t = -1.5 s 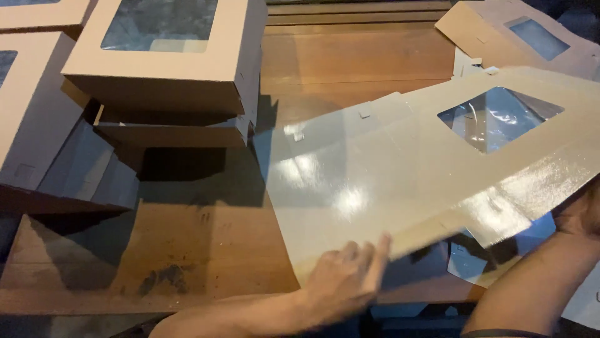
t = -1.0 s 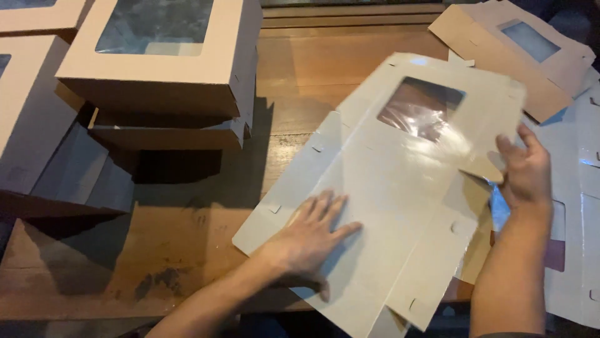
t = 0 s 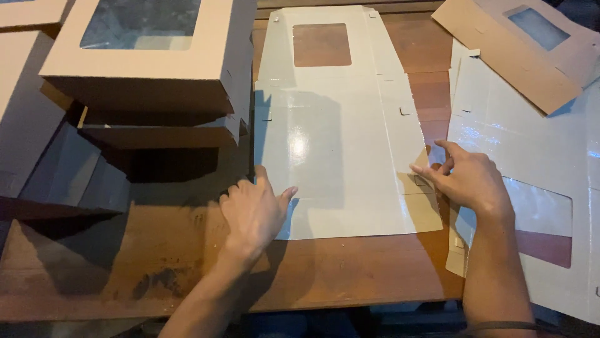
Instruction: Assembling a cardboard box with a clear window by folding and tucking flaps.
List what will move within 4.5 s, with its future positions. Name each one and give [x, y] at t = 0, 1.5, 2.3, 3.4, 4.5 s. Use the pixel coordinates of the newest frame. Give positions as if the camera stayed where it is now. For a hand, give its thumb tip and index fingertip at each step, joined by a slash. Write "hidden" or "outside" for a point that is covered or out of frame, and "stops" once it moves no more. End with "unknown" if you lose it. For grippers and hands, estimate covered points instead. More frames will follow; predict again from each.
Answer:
foldable cardboard box with clear window and glossy white interior: [333, 117] [343, 112] [337, 111] [341, 108] [335, 111]
left hand: [296, 187]/[258, 169] [303, 231]/[304, 170] [281, 167]/[277, 182] [255, 153]/[261, 179] [279, 166]/[281, 174]
right hand: [414, 167]/[435, 145] [420, 184]/[419, 152] [420, 190]/[414, 152] [443, 178]/[426, 168] [425, 145]/[430, 156]

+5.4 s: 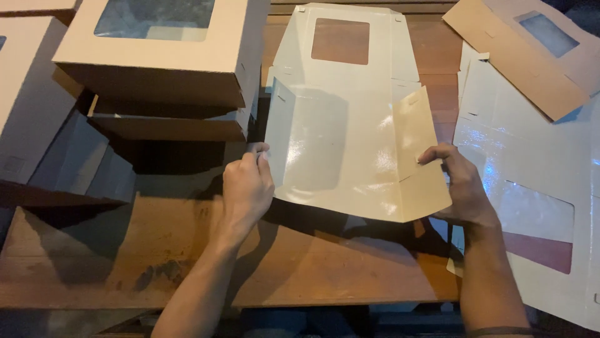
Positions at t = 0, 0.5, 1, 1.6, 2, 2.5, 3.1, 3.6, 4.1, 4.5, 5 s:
foldable cardboard box with clear window and glossy white interior: [345, 113] [337, 109] [326, 111] [326, 103] stops
left hand: [261, 157]/[268, 151] [365, 217]/[349, 189] [373, 208]/[372, 204] [372, 170]/[367, 173] [375, 191]/[373, 176] [373, 177]/[376, 164] [367, 182]/[365, 167] [372, 186]/[370, 167] [370, 187]/[372, 167] [374, 188]/[374, 171] [374, 185]/[369, 173]
right hand: [411, 205]/[425, 161] [402, 185]/[418, 168] [395, 195]/[398, 180] [391, 166]/[393, 158] [391, 175]/[392, 147] [390, 175]/[390, 145] [382, 175]/[387, 144] [382, 177]/[387, 147] [381, 176]/[387, 144] [378, 176]/[388, 142] [385, 169]/[386, 145]

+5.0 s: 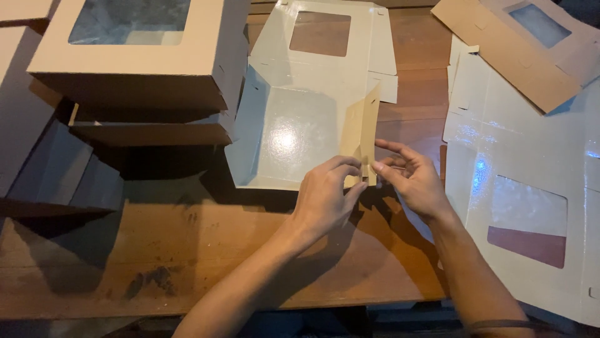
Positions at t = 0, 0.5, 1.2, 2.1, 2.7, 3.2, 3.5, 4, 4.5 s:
foldable cardboard box with clear window and glossy white interior: [311, 100] [310, 98] [323, 101] [346, 103] stops
left hand: [363, 184]/[358, 172] [367, 184]/[367, 173] [347, 180]/[345, 170] [318, 170]/[310, 157] [334, 183]/[328, 171] [334, 181]/[326, 171] stops
right hand: [375, 167]/[376, 143] [373, 167]/[371, 151] [402, 172]/[400, 146] [330, 188]/[330, 171] [349, 173]/[347, 165] [343, 186]/[342, 165] [337, 186]/[339, 165] stops

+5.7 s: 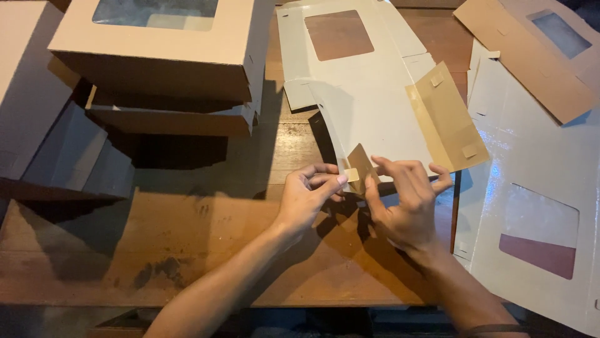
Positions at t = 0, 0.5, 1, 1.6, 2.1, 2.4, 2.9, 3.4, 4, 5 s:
left hand: [345, 178]/[338, 169] [346, 178]/[340, 167] [348, 182]/[343, 170] [352, 181]/[345, 171] [350, 182]/[345, 171] [349, 177]/[342, 168] [350, 178]/[339, 172] [347, 199]/[350, 178] [353, 195]/[353, 189] [304, 147]/[301, 145]
right hand: [366, 175]/[371, 161] [362, 182]/[370, 170] [359, 183]/[368, 170] [358, 179]/[362, 170] [358, 176]/[363, 172] [352, 184]/[354, 170] [349, 187]/[351, 178] [349, 208]/[347, 186] [347, 194]/[352, 192] [447, 167]/[453, 122]

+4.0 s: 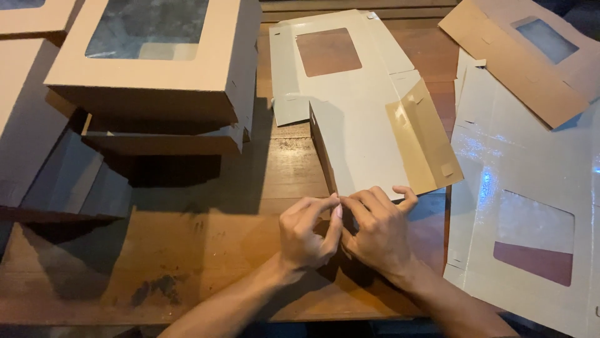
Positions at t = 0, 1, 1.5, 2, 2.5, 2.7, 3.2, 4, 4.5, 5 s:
foldable cardboard box with clear window and glossy white interior: [352, 116] [347, 121] [331, 139] [340, 151] [343, 159] [347, 161] [337, 166] [336, 176] [335, 176] [341, 182]
left hand: [341, 207]/[341, 202] [293, 162]/[292, 159] [276, 172]/[265, 132] [285, 191]/[288, 144] [301, 179]/[285, 139] [302, 185]/[297, 138] [284, 159]/[276, 153] [279, 178]/[280, 121] [296, 168]/[284, 127] [304, 173]/[287, 160]
right hand: [336, 206]/[342, 203] [436, 175]/[440, 131] [431, 150]/[431, 146] [393, 142]/[421, 113] [410, 153]/[419, 125] [404, 155]/[417, 127] [409, 151]/[415, 124] [403, 185]/[392, 125] [381, 185]/[395, 115] [411, 187]/[401, 145]

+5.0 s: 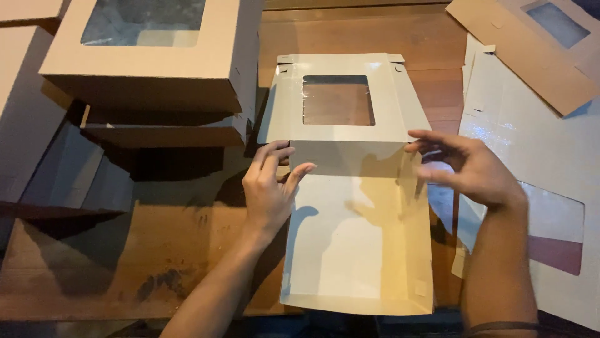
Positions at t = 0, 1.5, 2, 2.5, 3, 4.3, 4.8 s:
foldable cardboard box with clear window and glossy white interior: [347, 175] [349, 152] [348, 145] stops
left hand: [310, 166]/[292, 152] [303, 173]/[297, 147] [289, 151]/[291, 139] [353, 167]/[356, 150] [414, 135]/[404, 129] [404, 131]/[399, 132] [403, 129]/[399, 131]
right hand: [419, 178]/[408, 135] [416, 165]/[408, 150] [414, 145]/[420, 128] [403, 149]/[408, 127] [403, 153]/[407, 129] [409, 137]/[416, 124] [407, 135]/[414, 122]

